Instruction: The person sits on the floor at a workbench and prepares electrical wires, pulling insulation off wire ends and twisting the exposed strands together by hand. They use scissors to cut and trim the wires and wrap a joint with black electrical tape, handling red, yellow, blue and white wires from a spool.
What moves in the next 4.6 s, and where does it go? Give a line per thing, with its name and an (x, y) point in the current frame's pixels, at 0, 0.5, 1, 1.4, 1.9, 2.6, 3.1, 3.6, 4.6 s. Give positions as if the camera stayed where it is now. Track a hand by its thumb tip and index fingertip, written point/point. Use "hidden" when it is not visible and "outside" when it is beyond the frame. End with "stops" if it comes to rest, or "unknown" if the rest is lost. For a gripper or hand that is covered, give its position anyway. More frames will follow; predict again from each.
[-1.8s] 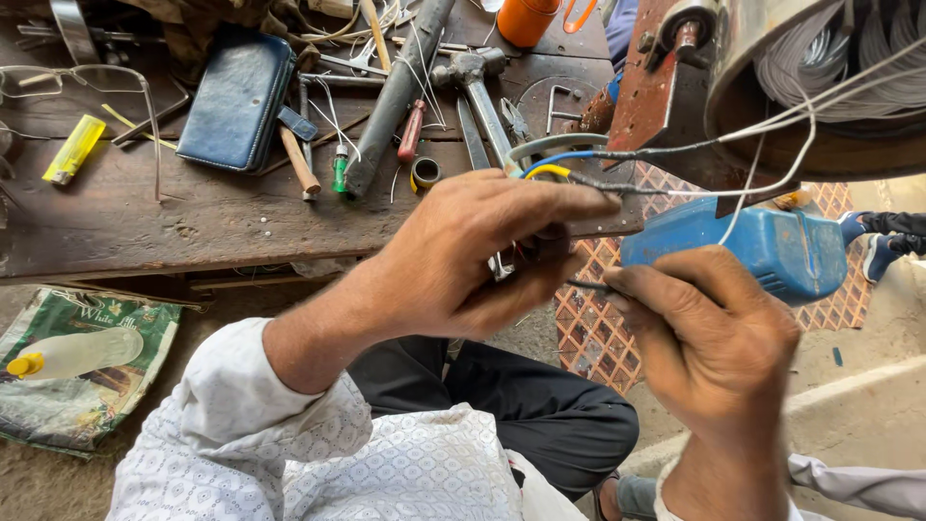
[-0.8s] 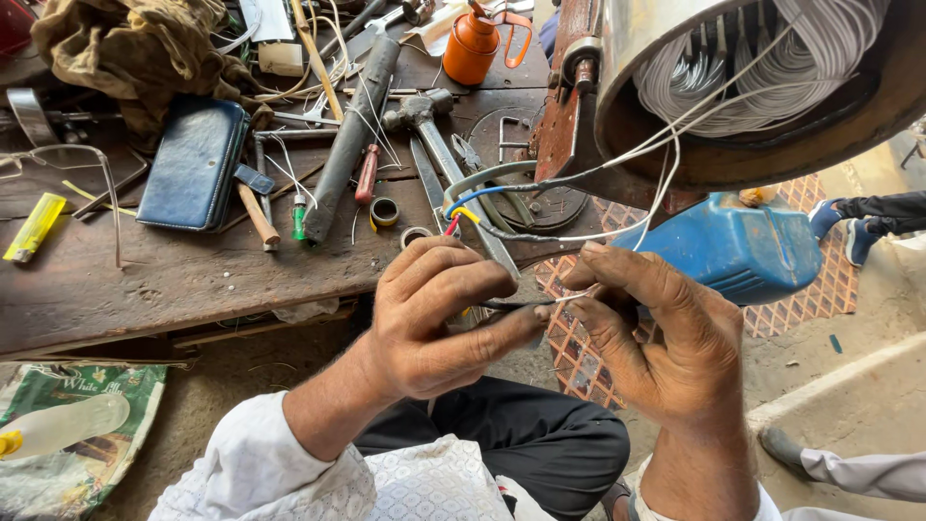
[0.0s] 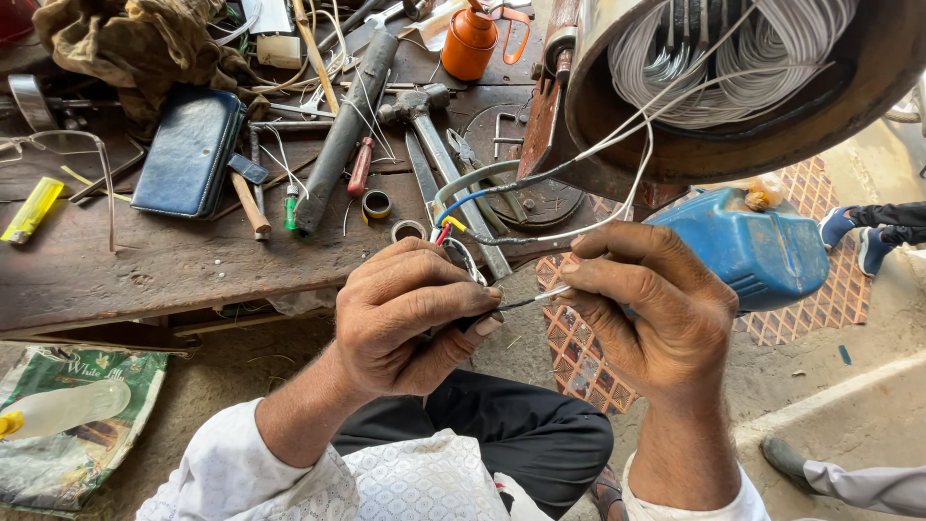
red and white wire with black taped joint: (517, 304) (519, 306) (515, 296) (497, 285) (506, 279) (523, 307) (524, 296) (518, 301) (506, 311)
left hand: (495, 322)/(488, 298) (502, 322)/(495, 297) (499, 293)/(489, 269) (468, 280)/(471, 265) (483, 271)/(493, 244) (519, 343)/(528, 338) (505, 281)/(492, 265) (477, 275)/(487, 256) (514, 361)/(532, 362)
right hand: (551, 290)/(571, 269) (551, 295)/(558, 282) (543, 294)/(563, 274) (520, 316)/(510, 296) (539, 318)/(519, 288) (553, 305)/(553, 287) (524, 315)/(542, 296) (485, 313)/(479, 285) (543, 306)/(545, 291)

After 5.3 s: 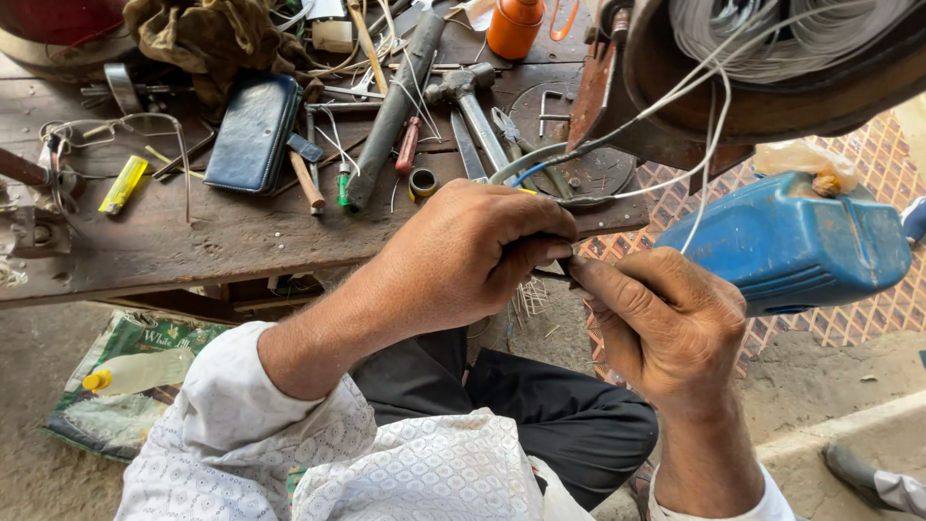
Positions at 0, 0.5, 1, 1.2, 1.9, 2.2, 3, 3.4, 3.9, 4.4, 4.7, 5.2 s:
red and white wire with black taped joint: (557, 275) (561, 287) (570, 283) (566, 278) (568, 280) (559, 290) (576, 283) (573, 286) (591, 284) (583, 282) (582, 277) (564, 258)
left hand: (561, 248)/(564, 233) (525, 275)/(534, 258) (543, 296)/(567, 304) (553, 326)/(567, 323) (562, 252)/(556, 234) (533, 295)/(549, 248) (549, 332)/(575, 314) (556, 291)/(552, 268) (543, 306)/(575, 256) (552, 308)/(570, 252) (547, 303)/(563, 246) (426, 240)/(423, 225)
right hand: (585, 289)/(582, 260) (597, 297)/(585, 274) (599, 291)/(593, 274) (598, 283)/(594, 268) (569, 290)/(584, 261) (578, 294)/(575, 269) (596, 287)/(593, 271) (578, 294)/(587, 276) (597, 293)/(624, 279) (590, 292)/(618, 274) (616, 293)/(649, 262) (499, 263)/(504, 246)

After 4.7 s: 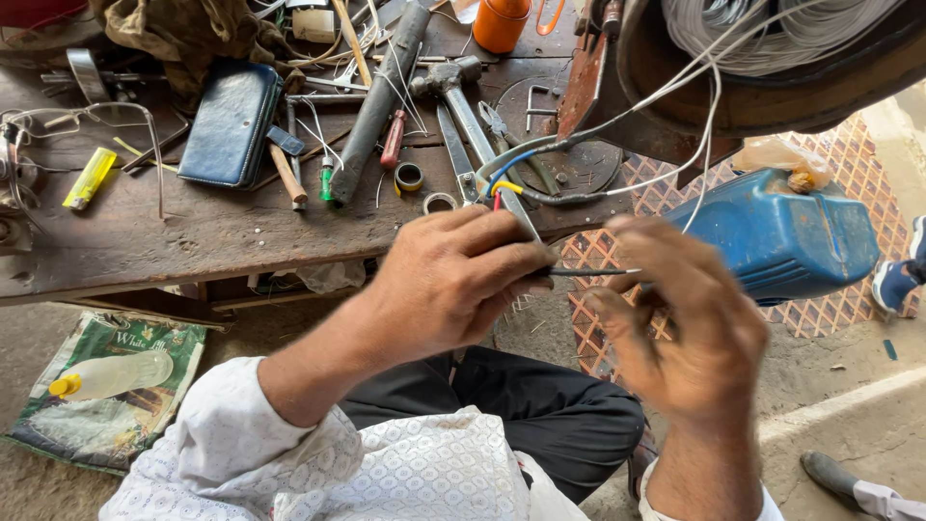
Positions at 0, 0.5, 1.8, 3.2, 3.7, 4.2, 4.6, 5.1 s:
black electrical tape roll: (440, 205) (440, 205) (582, 338) (450, 370) (450, 372) (540, 285) (521, 232) (507, 250)
red and white wire with black taped joint: (576, 272) (558, 253) stops
left hand: (540, 299)/(556, 241) (414, 236)/(410, 221) (475, 348)/(485, 308) (457, 359)/(460, 331) (468, 346)/(478, 331) (469, 301)/(469, 261) (484, 234)/(514, 181) (485, 237)/(513, 236)
right hand: (608, 289)/(643, 257) (488, 259)/(493, 242) (547, 349)/(554, 326) (481, 376)/(502, 354) (483, 373)/(508, 357) (548, 295)/(550, 273) (516, 247)/(520, 223) (501, 256)/(510, 233)

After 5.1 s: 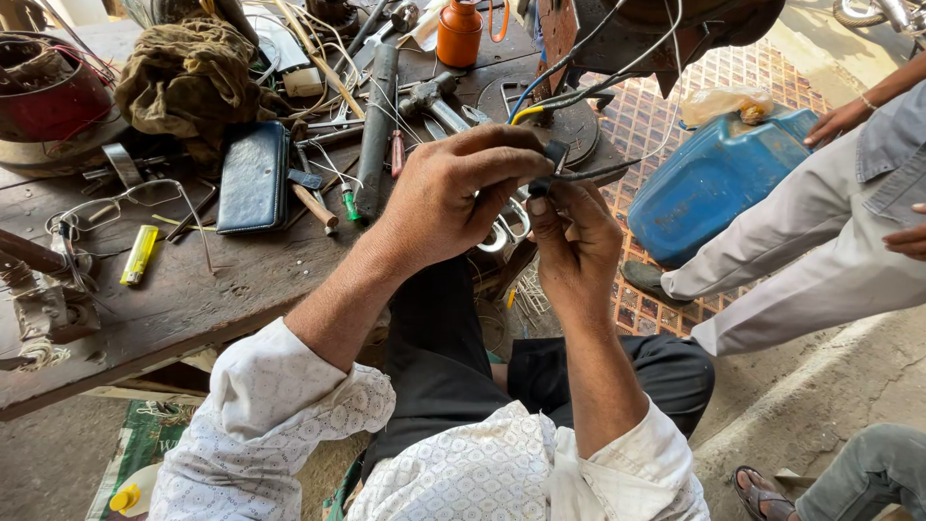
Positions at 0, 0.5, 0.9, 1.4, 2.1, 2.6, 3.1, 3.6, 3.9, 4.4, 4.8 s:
black electrical tape roll: (548, 168) (541, 196) (527, 219) (551, 227) (566, 176) (575, 194) (584, 233) (586, 159) (574, 209) (571, 241) (568, 186)
red and white wire with black taped joint: (586, 174) (585, 182) (580, 187) (592, 188) (597, 184) (603, 178) (586, 198) (621, 184) (599, 185) (585, 197) (602, 187)
left hand: (519, 180)/(545, 166) (542, 180)/(541, 162) (531, 193)/(544, 176) (547, 194)/(570, 158) (519, 212)/(548, 182) (545, 201)/(552, 177) (542, 212)/(556, 188) (557, 223)/(563, 204) (538, 211)/(556, 186) (532, 220)/(550, 198) (533, 232)/(551, 209)
right hand: (535, 200)/(535, 181) (532, 214)/(531, 198) (559, 219)/(543, 206) (571, 213)/(555, 192) (552, 207)/(580, 176) (601, 180)/(575, 162) (594, 205)/(576, 194) (591, 185)/(612, 143) (591, 189)/(569, 167) (578, 209)/(566, 197) (576, 218)/(590, 181)

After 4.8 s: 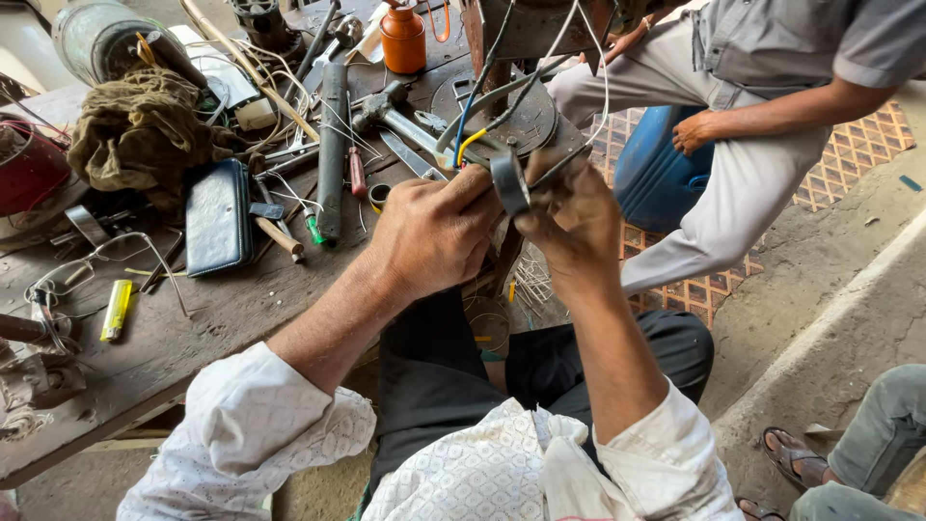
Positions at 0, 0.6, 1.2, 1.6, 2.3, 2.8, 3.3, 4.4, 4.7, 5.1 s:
black electrical tape roll: (509, 181) (520, 222) (514, 209) (515, 197) (515, 225) (513, 180) (515, 219) (520, 201) (520, 210) (521, 200)
red and white wire with black taped joint: (547, 175) (527, 184) (536, 184) (520, 179) (527, 183) (504, 172) (508, 187) (510, 188) (511, 183) (494, 177)
left hand: (487, 230)/(500, 205) (493, 210)/(494, 193) (485, 225)/(498, 198) (485, 204)/(488, 179) (478, 223)/(497, 183) (484, 213)/(494, 183) (485, 206)/(481, 196) (501, 208)/(490, 200) (498, 201)/(489, 196) (474, 208)/(492, 164)
right hand: (520, 212)/(532, 171) (529, 202)/(518, 184) (535, 218)/(526, 196) (533, 165)/(504, 160) (555, 227)/(521, 195) (529, 144)/(490, 142) (516, 198)/(502, 183) (533, 177)/(500, 165) (523, 192)/(509, 177) (564, 186)/(522, 184)

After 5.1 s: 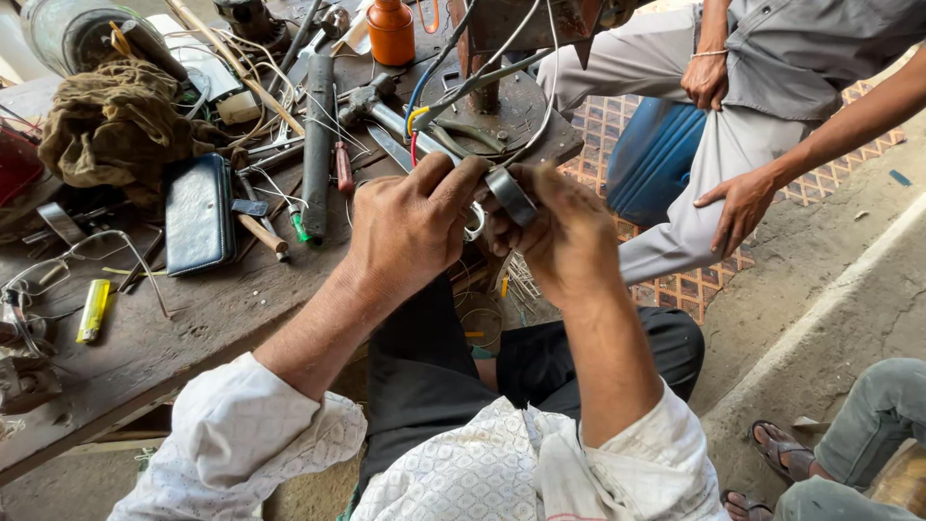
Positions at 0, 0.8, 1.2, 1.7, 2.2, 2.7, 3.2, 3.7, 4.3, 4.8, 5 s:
black electrical tape roll: (509, 197) (503, 200) (509, 191) (497, 121) (513, 195) (493, 195) (512, 190) (492, 195) (516, 189) (530, 209) (522, 195)
red and white wire with black taped joint: (482, 174) (494, 173) (485, 160) (497, 174) (501, 170) (463, 205) (500, 183) (458, 202) (488, 185) stops
left hand: (461, 205)/(479, 160) (478, 188)/(476, 180) (466, 178)/(474, 150) (481, 201)/(494, 164) (491, 181)/(480, 177) (485, 236)/(489, 183) (493, 209)/(491, 178) (481, 228)/(479, 186) (486, 205)/(477, 179) (480, 202)/(472, 172) (472, 229)/(470, 171)
right hand: (553, 182)/(511, 181) (504, 180)/(486, 163) (510, 163)/(499, 171) (502, 138)/(506, 110) (515, 175)/(504, 158) (545, 216)/(517, 190) (523, 176)/(496, 166) (562, 195)/(514, 177) (511, 172)/(480, 171) (523, 185)/(503, 180) (556, 163)/(512, 155)

